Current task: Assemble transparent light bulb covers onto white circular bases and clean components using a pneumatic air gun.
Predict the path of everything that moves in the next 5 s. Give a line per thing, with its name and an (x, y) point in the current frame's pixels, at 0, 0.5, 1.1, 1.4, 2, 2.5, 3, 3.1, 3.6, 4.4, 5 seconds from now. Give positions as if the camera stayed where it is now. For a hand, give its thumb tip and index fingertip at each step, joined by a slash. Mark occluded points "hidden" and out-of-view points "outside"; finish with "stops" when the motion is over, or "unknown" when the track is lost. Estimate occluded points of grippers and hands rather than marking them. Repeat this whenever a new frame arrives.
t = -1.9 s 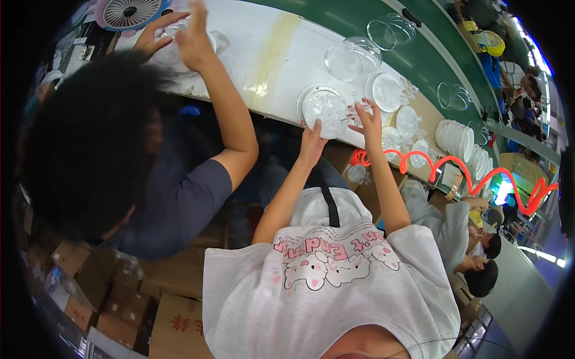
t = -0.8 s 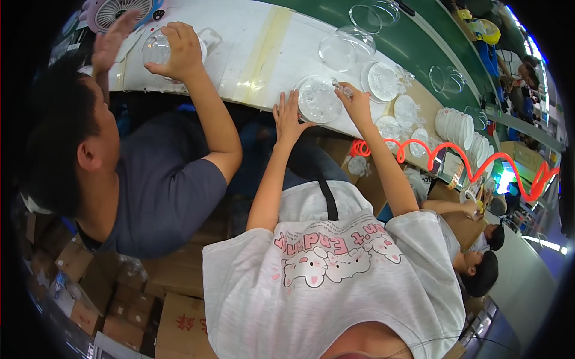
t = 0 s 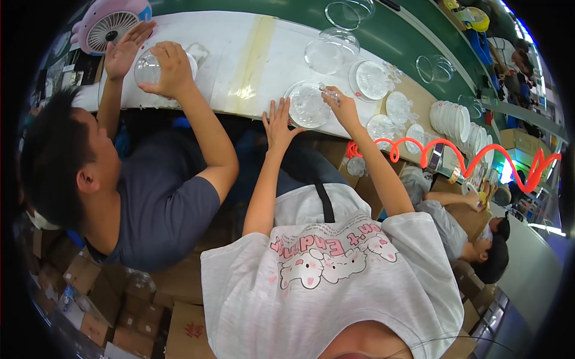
white circular base ring: (307, 105) (283, 85) (263, 44) stops
clear ornament on white disc: (310, 104) (285, 82) (264, 39) stops
white circular base ring: hidden hidden hidden hidden (379, 202) (291, 115) (299, 102) (294, 104) (297, 103) (299, 99) (299, 99)
clear ornament on white disc: (381, 129) (381, 129) (381, 129) (381, 129) (381, 129) (381, 129) (378, 126) (377, 121) (347, 115) (309, 115) (310, 103)
left hand: (303, 130)/(286, 99) (281, 149)/(256, 130) (277, 125)/(260, 107) (288, 132)/(272, 114) (315, 144)/(314, 120) (285, 121)/(273, 103) (296, 122)/(269, 103) (296, 126)/(266, 103) (290, 126)/(271, 90) (288, 122)/(297, 107) (284, 117)/(265, 96)
right hand: (322, 97)/(323, 88) (284, 106)/(309, 89) (453, 133)/(456, 132) (456, 124)/(455, 124) (398, 179)/(390, 172) (391, 121)/(393, 122) (386, 128)/(386, 133) (388, 129)/(385, 131) (363, 111)/(355, 108) (334, 127)/(331, 117) (331, 98)/(331, 95)

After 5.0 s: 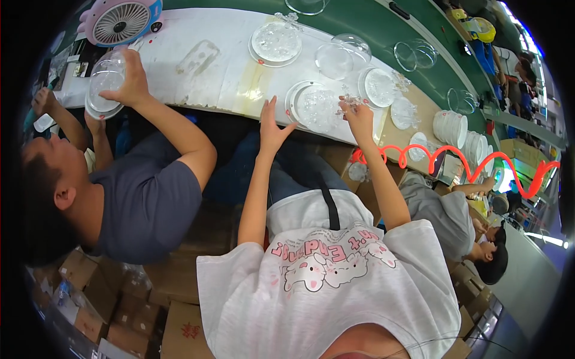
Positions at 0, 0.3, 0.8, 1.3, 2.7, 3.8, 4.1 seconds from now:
white circular base ring: (309, 105) (311, 106) (311, 103) (313, 103) (266, 51) stops
clear ornament on white disc: (322, 108) (316, 105) (315, 103) (316, 102) (267, 47) stops
white circular base ring: hidden hidden hidden hidden hidden (308, 140) (304, 113)
left hand: (294, 120)/(276, 97) (302, 127)/(287, 92) (303, 126)/(291, 93) (306, 127)/(293, 92) (450, 248)/(431, 276) (280, 124)/(294, 121) (293, 107)/(286, 105)
right hand: (342, 104)/(341, 100) (336, 102)/(337, 99) (335, 100)/(336, 95) (332, 100)/(332, 97) (449, 134)/(453, 132) (345, 132)/(336, 139) (406, 117)/(397, 118)

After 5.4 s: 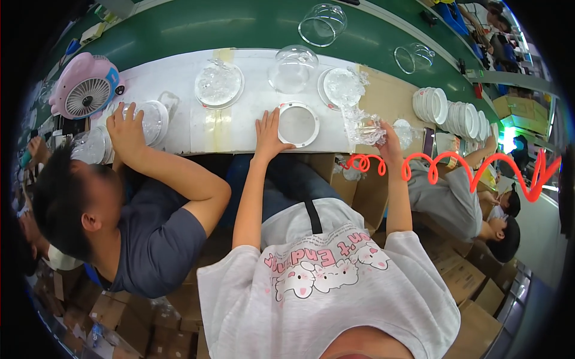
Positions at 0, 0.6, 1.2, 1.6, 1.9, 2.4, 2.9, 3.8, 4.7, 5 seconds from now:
white circular base ring: (296, 125) (303, 120) (287, 122) (289, 127) (288, 127) (288, 126) (288, 126) (289, 127) (260, 114) (258, 114)
clear ornament on white disc: (361, 127) (348, 128) (328, 118) (301, 123) (291, 126) (289, 126) (289, 126) (291, 126) (260, 111) (259, 111)
left hand: (294, 146)/(277, 109) (292, 141)/(287, 101) (289, 143)/(270, 105) (290, 154)/(262, 117) (289, 152)/(265, 117) (291, 151)/(267, 118) (291, 151)/(267, 118) (289, 152)/(270, 117) (261, 137)/(234, 117) (257, 145)/(228, 129)
right hand: (382, 121)/(371, 122) (373, 123)/(361, 127) (355, 114)/(347, 116) (324, 114)/(322, 115) (312, 118)/(315, 118) (308, 118)/(313, 115) (307, 119)/(311, 113) (305, 121)/(310, 114) (271, 129)/(284, 100) (355, 202)/(346, 195)

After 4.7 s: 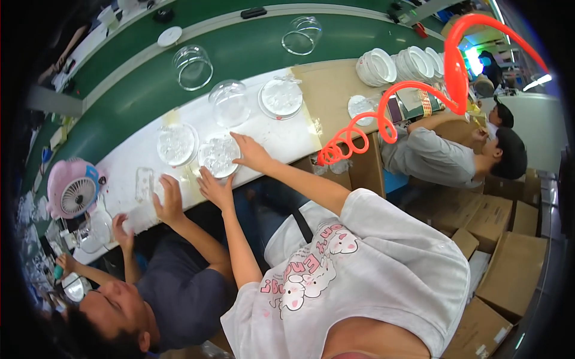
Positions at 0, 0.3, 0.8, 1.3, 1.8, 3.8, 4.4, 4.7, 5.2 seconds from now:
white circular base ring: hidden hidden hidden (414, 113) (269, 150) (266, 148) (271, 147) (275, 147) (288, 143)
clear ornament on white disc: (362, 109) (362, 109) (362, 109) (362, 109) (362, 109) (312, 132) stops
left hand: (232, 175)/(202, 169) (232, 183)/(202, 181) (246, 192)/(224, 183) (250, 188)/(234, 179) (262, 181)/(247, 173) (283, 164)/(249, 153) (286, 169)/(258, 155) (282, 167)/(252, 149) (287, 162)/(269, 133)
right hand: (234, 165)/(233, 136) (334, 195)/(325, 193) (371, 77)/(372, 75) (443, 124)/(437, 112) (292, 156)/(288, 151) (328, 121)/(322, 125) (336, 124)/(331, 127) stops

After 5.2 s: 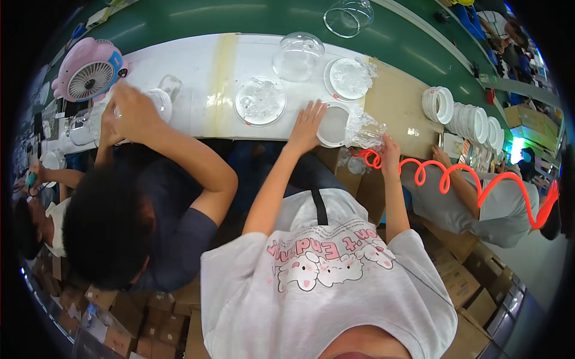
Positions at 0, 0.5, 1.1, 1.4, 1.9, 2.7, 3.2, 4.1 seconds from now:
white circular base ring: (332, 124) (323, 128) (329, 126) (327, 124) (324, 125) (319, 127) (309, 113) (316, 119)
clear ornament on white disc: (363, 128) (347, 129) (341, 131) (333, 125) (330, 125) (322, 126) (313, 111) (317, 116)
transparent dome cover: (349, 16) (349, 16) (349, 16) (349, 16) (349, 16) (349, 16) (307, 12) (382, 34)
left hand: (321, 140)/(321, 104) (324, 151)/(310, 119) stops
right hand: (386, 133)/(380, 133) (375, 131)/(374, 128) (366, 131)/(369, 127) (355, 125)/(358, 119) (349, 123)/(351, 115) (379, 88)/(376, 80) outside (433, 39)/(435, 41)

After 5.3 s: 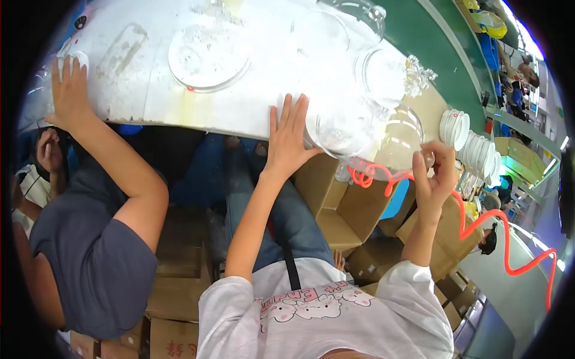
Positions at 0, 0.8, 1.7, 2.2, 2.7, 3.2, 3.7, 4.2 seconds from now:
transparent dome cover: (373, 136) (365, 145) (335, 176) (333, 171) (357, 159) (361, 158) (340, 156) (332, 158)
left hand: (320, 148)/(306, 98) (329, 147)/(314, 99) (335, 134)/(325, 85) (334, 135)/(324, 87) (330, 137)/(316, 92) (329, 136)/(315, 95) (327, 141)/(312, 101) unknown
right hand: (415, 152)/(426, 146) (394, 139)/(404, 130) (397, 114)/(408, 109) (396, 116)/(405, 107) (388, 117)/(397, 109) (387, 118)/(397, 106) (399, 124)/(408, 119) (398, 127)/(408, 121)

